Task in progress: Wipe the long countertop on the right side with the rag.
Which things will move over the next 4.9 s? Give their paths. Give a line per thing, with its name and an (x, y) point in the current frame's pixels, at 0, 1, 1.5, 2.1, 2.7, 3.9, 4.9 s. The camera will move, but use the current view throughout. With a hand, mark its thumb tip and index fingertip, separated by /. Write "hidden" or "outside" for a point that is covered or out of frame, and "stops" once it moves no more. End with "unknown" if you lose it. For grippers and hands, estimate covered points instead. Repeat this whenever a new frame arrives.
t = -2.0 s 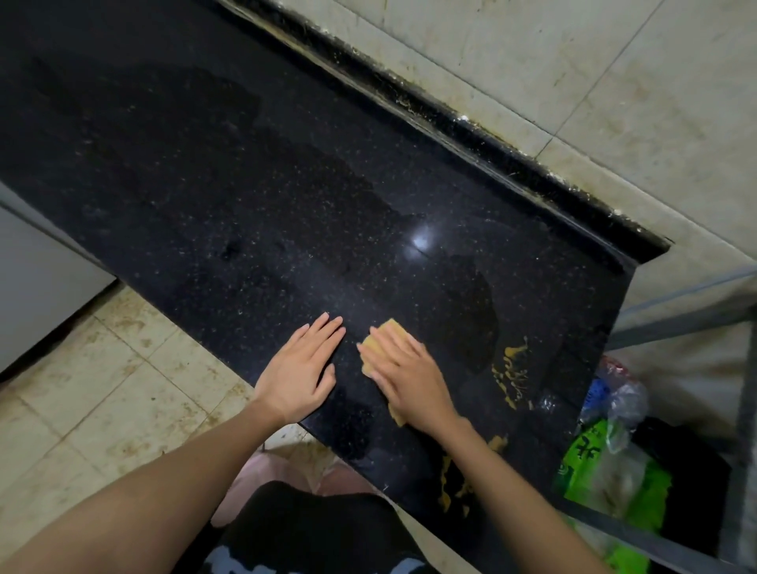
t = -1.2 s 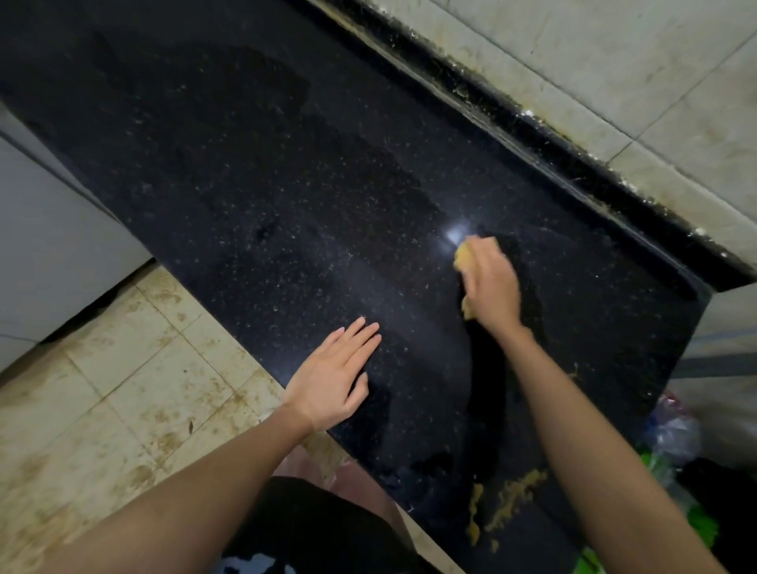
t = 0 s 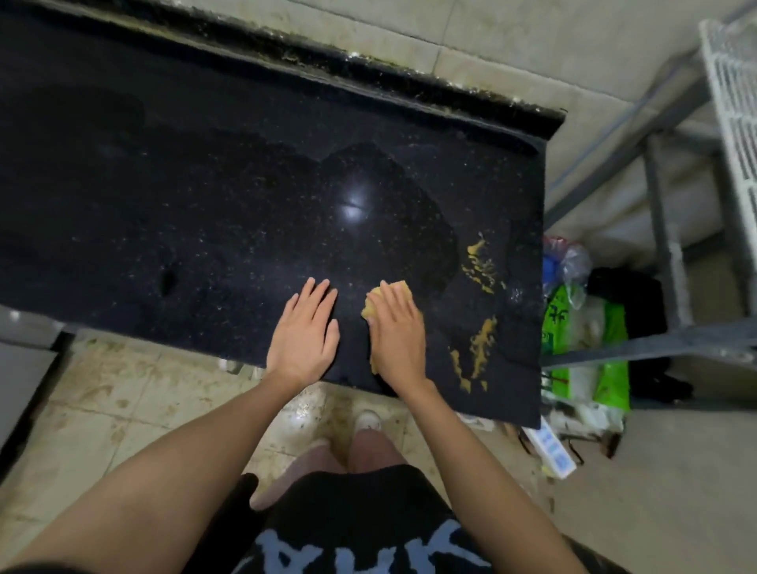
yellow rag: (381, 308) (528, 287) (503, 234) (472, 272) (472, 263) (490, 212) (490, 302)
left hand: (335, 315)/(329, 288) (412, 354)/(405, 332) (413, 346)/(392, 327) stops
right hand: (371, 314)/(372, 297) (530, 277)/(522, 257) (504, 228)/(500, 206) (480, 278)/(453, 264) (483, 260)/(457, 249) (495, 205)/(481, 192) (500, 307)/(475, 293)

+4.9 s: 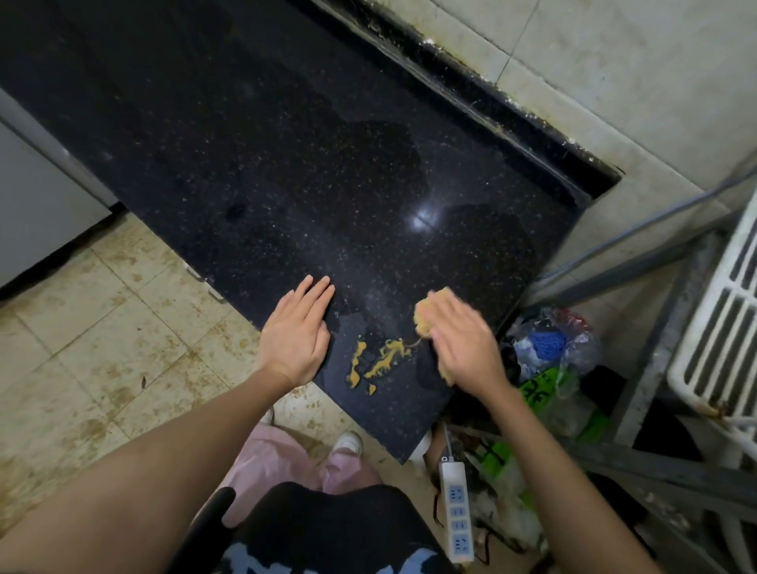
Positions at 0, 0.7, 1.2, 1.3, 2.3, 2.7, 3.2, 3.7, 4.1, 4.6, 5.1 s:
yellow rag: (432, 320) (387, 344) (352, 310) (340, 300) (374, 313) (346, 335) (282, 304) (275, 285) (292, 333) (403, 425) (446, 386)
left hand: (324, 319)/(325, 290) (312, 322)/(321, 295) (262, 289)/(280, 268) (263, 291)/(280, 269) (263, 291)/(280, 267) (262, 290)/(281, 267) (251, 279)/(283, 264) (216, 278)/(250, 261) (240, 279)/(268, 263) (307, 334)/(336, 318) (315, 332)/(338, 309)
right hand: (437, 328)/(424, 305) (387, 352)/(388, 326) (329, 315)/(348, 303) (315, 312)/(331, 295) (351, 314)/(372, 296) (335, 347)/(365, 324) (267, 321)/(288, 296) (251, 294)/(274, 272) (283, 358)/(290, 319) (388, 446)/(407, 409) (443, 399)/(450, 366)

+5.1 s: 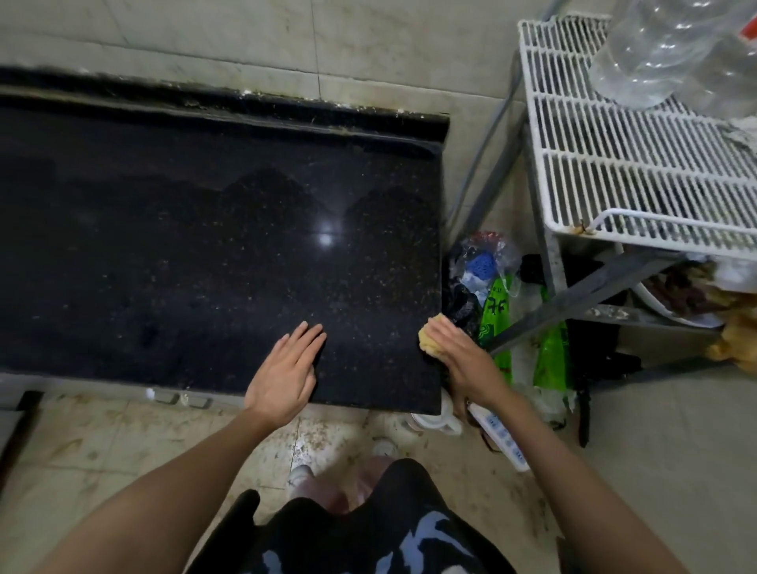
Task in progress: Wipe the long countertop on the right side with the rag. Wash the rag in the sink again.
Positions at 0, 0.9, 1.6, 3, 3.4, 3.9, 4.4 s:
yellow rag: (432, 337) (258, 367) outside outside outside outside outside
left hand: (309, 367)/(315, 338) (193, 429)/(188, 399) outside unknown
right hand: (436, 348)/(425, 321) (254, 398)/(216, 390) (16, 543)/outside outside outside outside outside

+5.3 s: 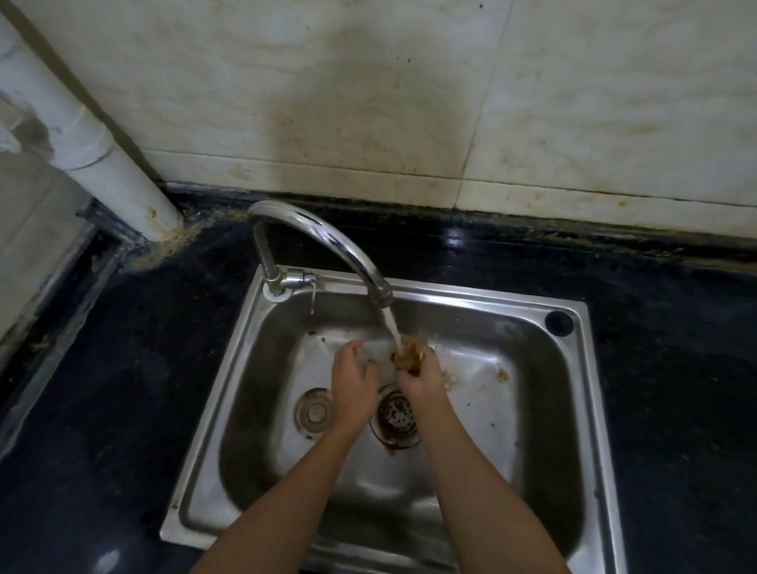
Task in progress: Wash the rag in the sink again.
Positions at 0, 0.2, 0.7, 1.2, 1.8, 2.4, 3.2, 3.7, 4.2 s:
yellow rag: (408, 354) (401, 356) (382, 349) (402, 343) (378, 350) (381, 374) (375, 334) (376, 355) hidden
left hand: (365, 360)/(361, 341) (392, 351)/(402, 357) (368, 351)/(372, 353) (381, 329)/(386, 327) (365, 336)/(372, 329) (390, 349)/(396, 359) (372, 323)/(374, 323) (370, 358)/(382, 359) (383, 347)/(394, 350)
right hand: (409, 348)/(406, 345) (407, 344)/(398, 344) (396, 340)/(381, 337) (414, 353)/(395, 349) (394, 333)/(382, 347) (391, 338)/(384, 348) (387, 314)/(378, 334) (392, 318)/(385, 321) (377, 338)/(371, 348)

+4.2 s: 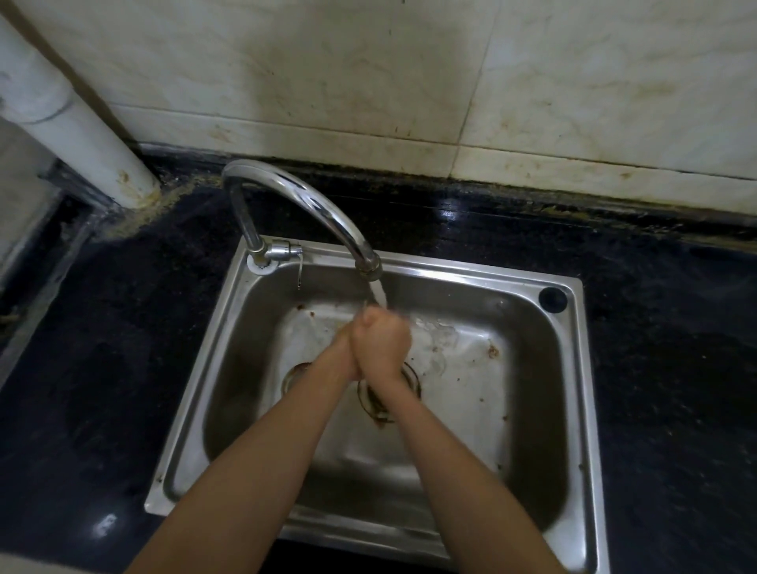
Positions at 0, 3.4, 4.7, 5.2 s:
left hand: (372, 321)/(384, 325) (340, 312)/(353, 312) (371, 307)/(393, 312) unknown
right hand: (366, 312)/(361, 323) (383, 289)/(394, 289) (389, 271)/(388, 285) (340, 319)/(346, 316)

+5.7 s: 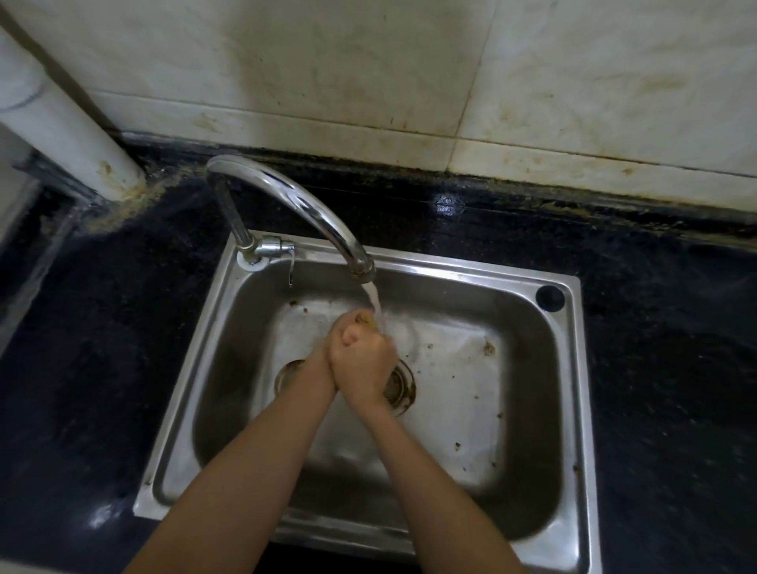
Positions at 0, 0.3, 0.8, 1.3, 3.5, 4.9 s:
yellow rag: (364, 321) (368, 320) (356, 318) (376, 305) (365, 302) (376, 338)
left hand: (387, 314)/(383, 318) (366, 298)/(382, 309) (339, 296)/(350, 306) (360, 316)/(382, 319) unknown
right hand: (343, 331)/(340, 336) (390, 278)/(384, 295) (375, 312)/(364, 314) (339, 310)/(335, 322) (315, 319)/(319, 346) (392, 285)/(387, 293)

